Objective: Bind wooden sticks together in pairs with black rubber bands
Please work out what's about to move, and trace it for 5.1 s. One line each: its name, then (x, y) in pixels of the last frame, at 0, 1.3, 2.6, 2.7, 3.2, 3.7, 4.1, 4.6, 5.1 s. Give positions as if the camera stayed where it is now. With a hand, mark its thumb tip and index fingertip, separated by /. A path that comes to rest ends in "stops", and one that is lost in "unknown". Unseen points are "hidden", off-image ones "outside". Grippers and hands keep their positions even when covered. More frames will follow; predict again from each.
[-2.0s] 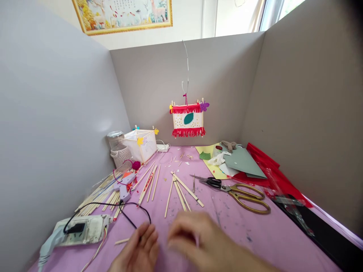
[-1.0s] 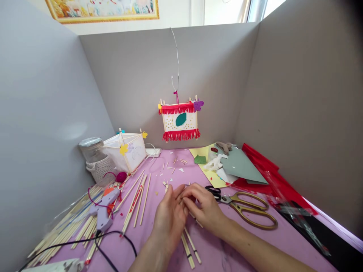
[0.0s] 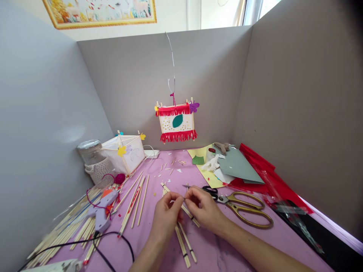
small black-handled scissors: (209, 191) (209, 191) (209, 191) (209, 191) (209, 191) (209, 191) (206, 193) (196, 172) (185, 154)
black rubber band: (184, 199) (183, 198) (176, 207) (179, 212) (181, 218) (181, 219) (181, 217) (183, 217) (185, 219)
left hand: (184, 196)/(182, 202) (183, 195)/(182, 202) (179, 204)/(175, 210) (179, 208)/(177, 214) (181, 215)/(178, 220) (181, 215)/(178, 220) stops
right hand: (187, 200)/(188, 203) (185, 194)/(186, 205) (199, 181)/(199, 185) (198, 185)/(197, 188) (190, 207)/(185, 205) (239, 210)/(236, 206) (214, 191)/(212, 192) (204, 175)/(198, 169) (186, 157)/(189, 155)

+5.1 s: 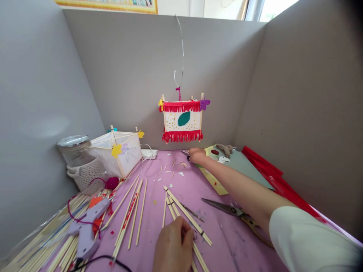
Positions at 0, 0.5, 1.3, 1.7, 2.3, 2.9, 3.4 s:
small black-handled scissors: (188, 156) (182, 153) (181, 155) (187, 161) (210, 180) stops
black rubber band: (195, 235) (194, 235) (195, 235) (194, 234) (184, 215) (187, 218) (187, 218)
grey-green paper sheet: (247, 168) (247, 168) (247, 168) (247, 168) (247, 168) (254, 165) (252, 166)
left hand: (188, 230)/(190, 238) (188, 231)/(190, 238) (188, 231)/(191, 238) (188, 231)/(191, 239) (185, 213)/(181, 221) (188, 213)/(184, 224) (190, 214)/(184, 223)
right hand: (188, 158)/(191, 156) (184, 156)/(186, 155) (184, 156)/(180, 155) (192, 163)/(189, 161) (205, 208)/(203, 211) (232, 180)/(230, 173) (237, 183)/(233, 184)

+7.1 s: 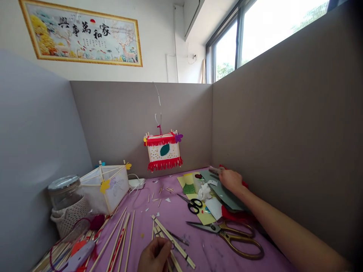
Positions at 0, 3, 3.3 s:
small red cup: hidden (184, 130) (186, 196)
black rubber band: (172, 245) hidden (160, 238)
right hand: (220, 175)/(222, 176) (185, 135)/(187, 121) (187, 220)/(184, 187)

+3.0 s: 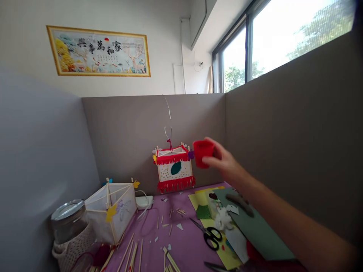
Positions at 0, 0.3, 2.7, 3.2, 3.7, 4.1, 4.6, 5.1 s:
small red cup: (203, 153) (212, 259) (221, 176) (222, 180) (224, 182) (228, 189) stops
banded pair of wooden sticks: (172, 261) (172, 261) (172, 261) (172, 261) (172, 261) (172, 261) outside outside
right hand: (203, 159)/(204, 139) outside/(206, 231) (220, 181)/(221, 172) (222, 183)/(225, 178) (221, 183)/(220, 181) outside outside outside

